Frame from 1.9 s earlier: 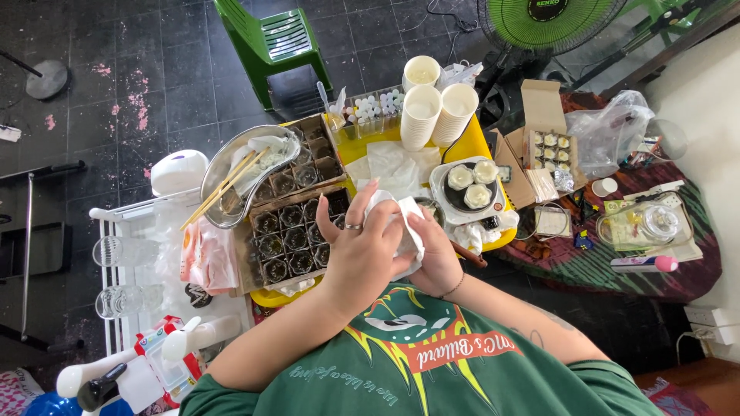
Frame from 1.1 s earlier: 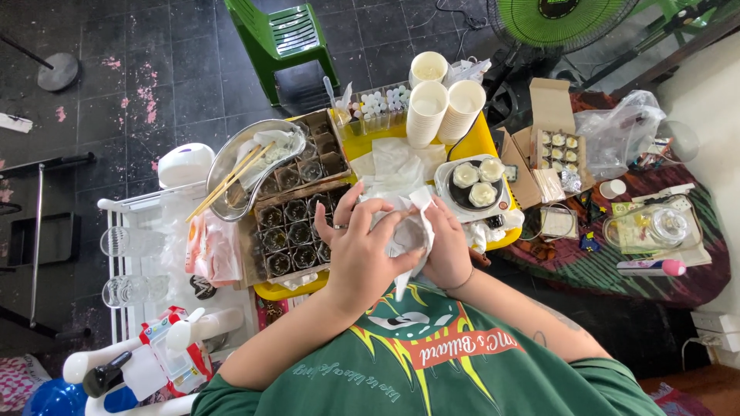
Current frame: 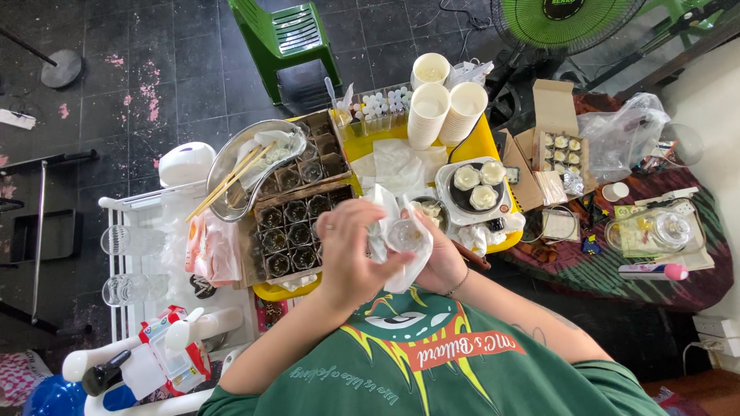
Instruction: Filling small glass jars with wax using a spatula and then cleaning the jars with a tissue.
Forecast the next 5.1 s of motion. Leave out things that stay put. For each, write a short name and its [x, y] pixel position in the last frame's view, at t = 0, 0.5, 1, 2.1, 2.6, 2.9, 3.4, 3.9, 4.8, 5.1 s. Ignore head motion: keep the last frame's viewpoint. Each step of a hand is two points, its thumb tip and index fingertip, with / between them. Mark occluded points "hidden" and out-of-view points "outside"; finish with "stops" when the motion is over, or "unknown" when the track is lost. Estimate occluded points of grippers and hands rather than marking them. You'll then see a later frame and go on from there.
white tissue: [407, 246] [406, 232] [413, 257] [471, 267] [465, 264] [466, 265] [452, 245] [427, 239] [437, 236] [415, 228]
small glass jar: [404, 236] [400, 240] [399, 245] [340, 198] stops
small glass jar: hidden hidden hidden hidden [348, 219] [348, 216] [376, 215] [406, 229] [420, 240] [403, 221]
left hand: [416, 253]/[380, 213] [413, 255]/[395, 220] [405, 266]/[396, 219] [353, 209]/[333, 191] [355, 231]/[327, 214] [356, 231]/[337, 223] [378, 231]/[365, 210] [422, 247]/[404, 215] [435, 251]/[417, 224] [418, 230]/[389, 208]
right hand: [422, 211]/[401, 215] [412, 208]/[392, 207] [410, 217]/[380, 224] [485, 230]/[463, 237] [477, 226]/[454, 236] [479, 229]/[458, 237] [485, 217]/[459, 211] [440, 219]/[418, 192] [446, 213]/[433, 213] [422, 232]/[423, 200]

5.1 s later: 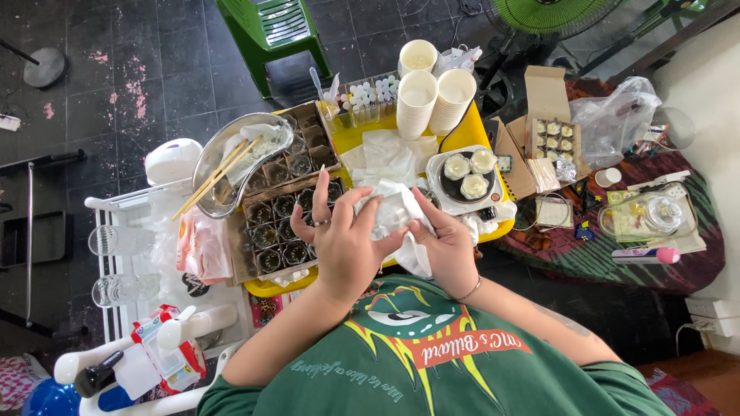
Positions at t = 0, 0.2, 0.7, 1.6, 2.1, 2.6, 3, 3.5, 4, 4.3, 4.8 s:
white tissue: [402, 222] [399, 225] [418, 250] [474, 248] [474, 258] [471, 260] [471, 260] [474, 263] [439, 233] [431, 242] [435, 232]
small glass jar: [391, 215] [383, 216] [389, 229] [335, 211] stops
small glass jar: [343, 237] [343, 237] [343, 237] [343, 237] [343, 237] [343, 237] [343, 234] [347, 233] [418, 234] [422, 237] [428, 236]
left hand: [405, 223]/[375, 202] [398, 222]/[368, 204] [403, 240]/[382, 216] [345, 222]/[324, 209] [350, 236]/[326, 222] [355, 238]/[330, 225] [356, 242]/[335, 227] [357, 240]/[333, 224] [419, 259]/[402, 220] [417, 243]/[408, 221] [431, 251]/[423, 219]
right hand: [411, 226]/[411, 193] [410, 231]/[412, 208] [422, 207]/[387, 208] [488, 209]/[467, 217] [485, 220]/[467, 223] [481, 223]/[471, 224] [480, 225]/[466, 225] [487, 230]/[470, 229] [463, 194]/[427, 172] [426, 207]/[383, 212] [436, 195]/[409, 200]

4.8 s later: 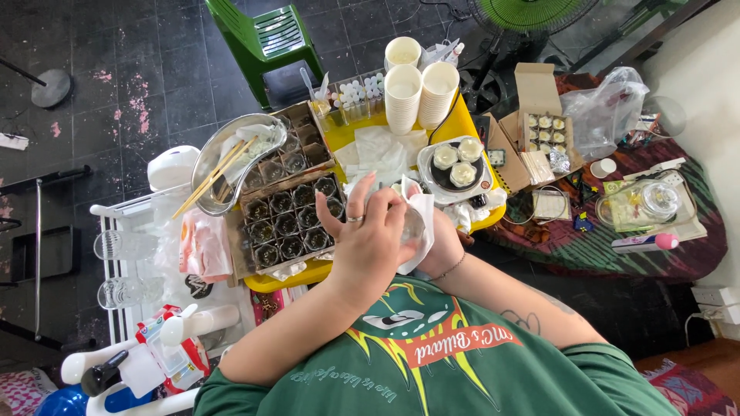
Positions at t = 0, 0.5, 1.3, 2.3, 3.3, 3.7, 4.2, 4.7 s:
white tissue: [419, 225] [423, 230] [410, 236] [411, 234] [414, 237] [402, 222] [383, 220] [400, 216]
small glass jar: [406, 225] [401, 224] [392, 221] [331, 232] stops
small glass jar: [303, 195] [303, 195] [303, 195] [303, 195] [297, 192] [321, 193] [366, 211] [391, 213]
left hand: [412, 242]/[402, 210] [416, 243]/[404, 204] [391, 235]/[389, 204] [325, 221]/[305, 215] [312, 204]/[289, 197] [323, 207]/[308, 194] [381, 233]/[364, 209] [396, 224]/[384, 198]
right hand: [418, 188]/[392, 195] [422, 198]/[402, 196] [410, 214]/[392, 206] [433, 206]/[397, 210] [437, 214]/[409, 214] [426, 203]/[399, 201] [391, 198]/[374, 176] [400, 184]/[376, 190]

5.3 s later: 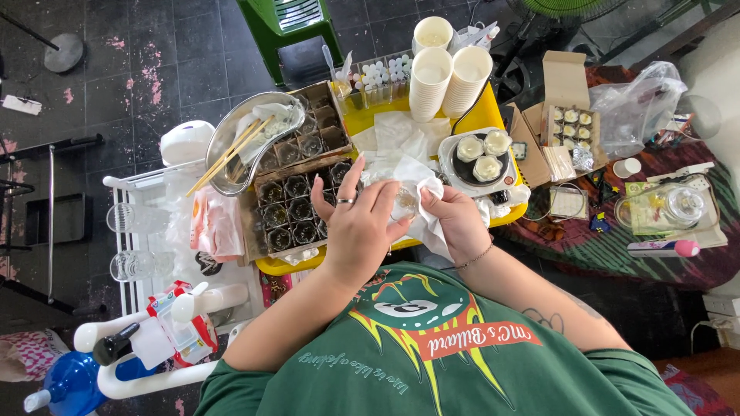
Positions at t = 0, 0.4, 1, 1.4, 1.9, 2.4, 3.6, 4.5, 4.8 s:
white tissue: [429, 214] [422, 215] [421, 227] [454, 229] [448, 226] [463, 225] [431, 220] [448, 219] [441, 224]
small glass jar: [404, 205] [402, 218] [329, 186] [316, 176] stops
small glass jar: [322, 203] [322, 203] [322, 203] [322, 203] [322, 203] [323, 202] [418, 211] [450, 203] [443, 206]
left hand: [406, 218]/[393, 187] [417, 231]/[401, 202] [344, 191]/[322, 174] [327, 186]/[308, 170] [329, 216]/[308, 206] [332, 212]/[311, 208] [428, 224]/[413, 194] [437, 221]/[424, 184] [426, 215]/[415, 215]
right hand: [424, 191]/[415, 191] [430, 195]/[419, 184] [434, 195]/[419, 206] [471, 200]/[448, 198] [464, 198]/[446, 204] [484, 197]/[467, 202] [422, 187]/[409, 181] [461, 174]/[424, 179] [453, 175]/[427, 187]

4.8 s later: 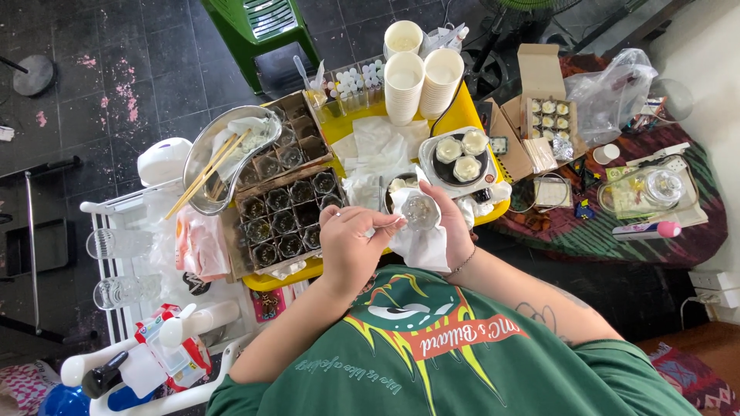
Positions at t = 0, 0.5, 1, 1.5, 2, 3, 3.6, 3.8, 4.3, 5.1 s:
white tissue: [419, 231] [418, 226] [422, 225] [429, 228] [425, 237] [426, 248] [428, 243] [430, 242] [392, 223] [397, 217]
small glass jar: [420, 213] [415, 209] [409, 217] [307, 207] [299, 217] stops
small glass jar: [313, 237] [313, 237] [313, 237] [313, 237] [313, 237] [313, 237] [310, 236] [309, 235] [338, 224] [385, 214]
left hand: [402, 224]/[390, 224] [412, 232]/[400, 194] [411, 239]/[405, 202] [322, 217]/[300, 200] [317, 224]/[292, 211] [322, 245]/[289, 232] [320, 245]/[297, 235] [322, 244]/[296, 235] [348, 241]/[329, 212] [389, 234]/[372, 202]
right hand: [427, 182]/[402, 195] [426, 187]/[398, 192] [414, 190]/[403, 191] [442, 190]/[421, 199] [438, 193]/[420, 195] [436, 208]/[420, 211] [444, 201]/[414, 209] [446, 201]/[418, 207] [421, 181]/[373, 189] [399, 178]/[382, 186]

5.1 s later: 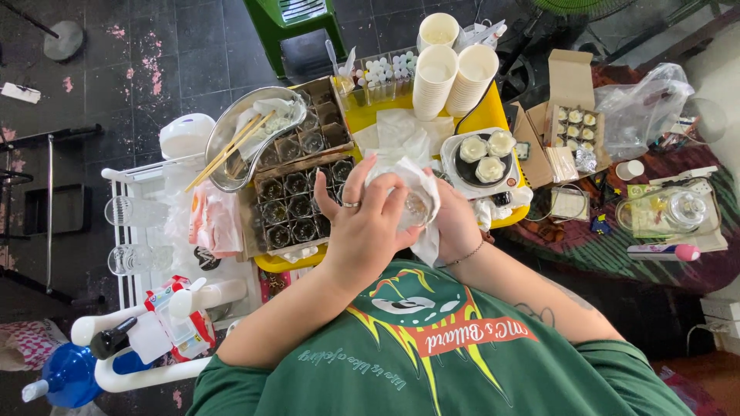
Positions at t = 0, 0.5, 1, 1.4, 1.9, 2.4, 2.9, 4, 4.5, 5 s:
white tissue: [421, 211] [419, 215] [428, 225] [424, 230] [425, 221] [423, 216] [422, 218] [467, 235] [474, 237] [461, 212]
small glass jar: [413, 207] [403, 207] [422, 213] [428, 208] [424, 205] [420, 205] [355, 210] [328, 222] stops
small glass jar: [296, 184] [296, 184] [296, 184] [296, 184] [296, 184] [296, 184] [296, 184] [296, 184] [296, 174] [326, 165]
left hand: [414, 228]/[401, 193] [424, 227]/[415, 197] [430, 246]/[419, 192] [405, 222]/[397, 218] [435, 240]/[417, 185] [426, 223]/[414, 183] [366, 227]/[353, 193] [300, 190]/[281, 184] [307, 188]/[280, 180] [329, 179]/[307, 162]
right hand: [427, 172]/[408, 180] [428, 180]/[404, 181] [432, 170]/[403, 184] [426, 176]/[416, 191] [430, 172]/[405, 182] [428, 177]/[410, 183] [430, 185]/[412, 192] [478, 201]/[455, 200] [491, 205]/[467, 201] [478, 190]/[451, 180]

